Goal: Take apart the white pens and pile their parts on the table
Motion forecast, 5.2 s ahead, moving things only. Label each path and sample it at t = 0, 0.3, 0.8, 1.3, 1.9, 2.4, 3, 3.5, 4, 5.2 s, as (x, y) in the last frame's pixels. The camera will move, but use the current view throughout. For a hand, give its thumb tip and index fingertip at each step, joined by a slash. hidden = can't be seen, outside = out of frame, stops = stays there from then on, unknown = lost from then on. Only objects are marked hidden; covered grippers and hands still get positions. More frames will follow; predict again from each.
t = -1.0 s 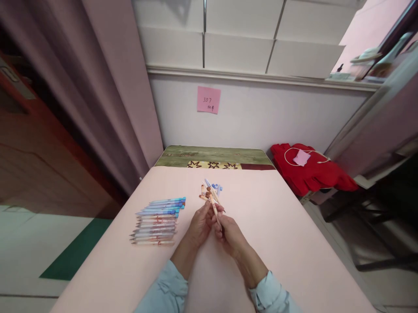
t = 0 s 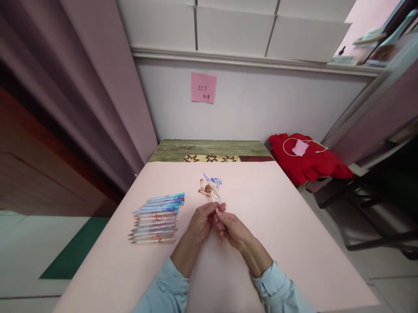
white pen with brown cap: (216, 209) (214, 205) (213, 205) (210, 203) (207, 200) (210, 195) (214, 199) (236, 203) (221, 202) (225, 207)
white pen refill: hidden hidden hidden hidden hidden hidden hidden (204, 202) (213, 205) (218, 206)
brown pen cap: hidden hidden hidden hidden hidden hidden hidden (179, 191) (194, 192) hidden
right hand: (217, 211)/(216, 222) (220, 207)/(214, 217) (214, 212)/(216, 215) (214, 211)/(216, 216) (218, 211)/(222, 217) (227, 200)/(229, 208) (226, 206)/(226, 207) (235, 203)/(235, 209) (229, 208)/(228, 204) (212, 217)/(212, 230)

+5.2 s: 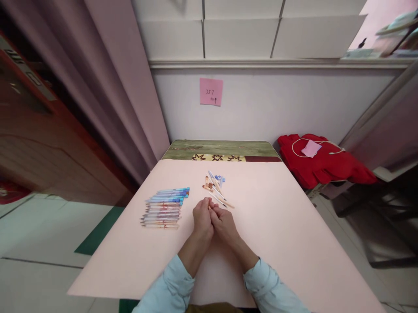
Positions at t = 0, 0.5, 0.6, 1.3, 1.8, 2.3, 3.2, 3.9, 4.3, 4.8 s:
light blue pen with turquoise cap: (173, 190) (173, 190) (173, 190) (173, 190) (173, 190) (173, 190) (173, 190) (173, 190) (173, 189) (209, 197)
left hand: (209, 198)/(210, 203) (208, 197)/(211, 201) (210, 198)/(214, 203) (206, 190)/(206, 199) (204, 185)/(201, 195) (198, 215)/(197, 207) (198, 192)/(204, 188) (173, 189)/(178, 186) (169, 192)/(174, 190) (212, 197)/(212, 196)
right hand: (210, 209)/(209, 221) (210, 209)/(208, 220) (210, 209)/(209, 221) (208, 207)/(205, 213) (212, 202)/(217, 207) (224, 207)/(229, 198) (218, 201)/(217, 200) (223, 197)/(224, 204) (223, 197)/(224, 204) (218, 201)/(214, 210)

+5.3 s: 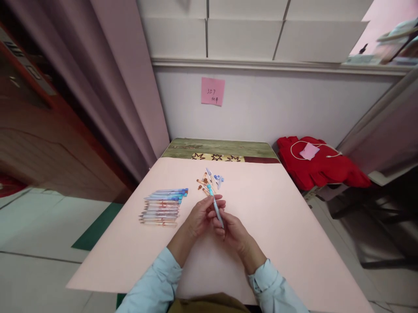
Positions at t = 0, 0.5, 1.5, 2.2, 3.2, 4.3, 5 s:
light blue pen with turquoise cap: (216, 206) (219, 203) (215, 207) (211, 205) (221, 195) stops
white pen refill: hidden hidden hidden hidden (204, 212) hidden (217, 203)
turquoise pen cap: hidden hidden hidden hidden (188, 186) (207, 190) (216, 191)
left hand: (214, 197)/(220, 197) (219, 202)/(224, 206) (215, 200)/(216, 200) (211, 198)/(212, 199) (200, 193)/(199, 195) (217, 198)/(218, 198) (199, 190)/(205, 193)
right hand: (219, 209)/(214, 216) (220, 210)/(218, 220) (221, 207)/(215, 218) (216, 212)/(217, 218) (226, 197)/(226, 192) (217, 207)/(216, 206) (224, 204)/(225, 205)

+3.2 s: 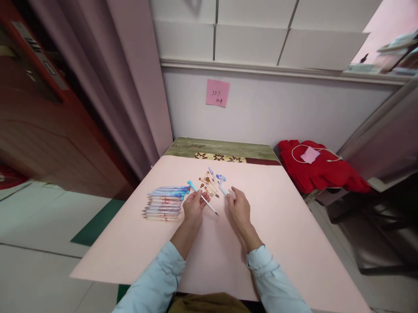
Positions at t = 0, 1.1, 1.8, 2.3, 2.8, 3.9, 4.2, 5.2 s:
white pen refill: (209, 204) hidden (224, 195) stops
turquoise pen cap: (191, 183) (209, 188) (218, 189) (212, 195) (212, 202) (210, 193) (211, 195) (208, 191)
left hand: (202, 190)/(201, 192) (219, 196)/(220, 196) (201, 188)/(207, 191) (210, 191)/(211, 190) (211, 193)/(215, 200) (214, 195)/(216, 199) (214, 194)/(215, 199) (215, 197)/(218, 202)
right hand: (227, 195)/(228, 190) (218, 204)/(218, 204) (225, 201)/(226, 203) (219, 205)/(220, 209) (213, 206)/(211, 219) (215, 200)/(216, 215) (214, 205)/(211, 218) (213, 204)/(213, 215)

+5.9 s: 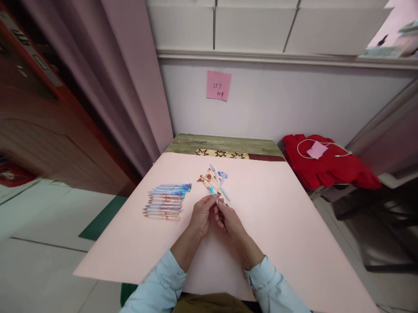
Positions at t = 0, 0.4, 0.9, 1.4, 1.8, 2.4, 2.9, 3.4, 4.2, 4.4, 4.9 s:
turquoise pen cap: (212, 190) (214, 196) (210, 199) (207, 193) (202, 185) (203, 192) (205, 188) stops
short turquoise pen tube: hidden hidden hidden (213, 203) (217, 196) (217, 194) (217, 195) (217, 192) stops
left hand: (216, 194)/(221, 198) (215, 194)/(220, 198) (212, 195)/(214, 201) (210, 191)/(212, 195) (207, 189)/(205, 189) (203, 197)/(204, 189) (212, 196)/(216, 194) (216, 187)/(219, 187) (214, 188)/(217, 191) (214, 188)/(216, 190) (214, 188)/(221, 189)
right hand: (219, 199)/(215, 213) (216, 201)/(214, 215) (210, 209)/(205, 218) (213, 208)/(210, 217) (219, 200)/(218, 200) (222, 197)/(220, 194) (220, 197)/(218, 195) (219, 191)/(217, 200) (215, 192)/(213, 203) (215, 191)/(213, 203) (218, 194)/(217, 201)

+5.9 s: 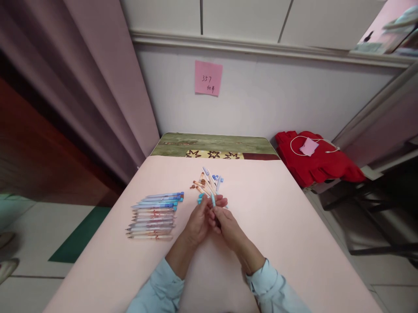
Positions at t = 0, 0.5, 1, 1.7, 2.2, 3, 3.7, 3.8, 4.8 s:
pale blue pen with blue cap: (163, 197) (163, 197) (163, 197) (163, 197) (163, 197) (166, 197) (216, 210) (215, 211) (207, 207)
short turquoise pen tube: (214, 201) (210, 206) (209, 202) (204, 210) hidden hidden hidden hidden hidden
left hand: (210, 196)/(220, 201) (207, 197)/(214, 200) (202, 202)/(205, 198) (209, 219)/(201, 205) (206, 199)/(207, 188) (164, 200)/(167, 202) (213, 199)/(216, 199) (211, 198)/(216, 198) (207, 197)/(208, 204)
right hand: (213, 206)/(213, 219) (210, 211)/(214, 225) (215, 204)/(211, 199) (224, 212)/(226, 199) (225, 201)/(224, 192) (233, 200)/(231, 195) (221, 218)/(216, 229) (219, 219)/(215, 231) (214, 226)/(210, 239)

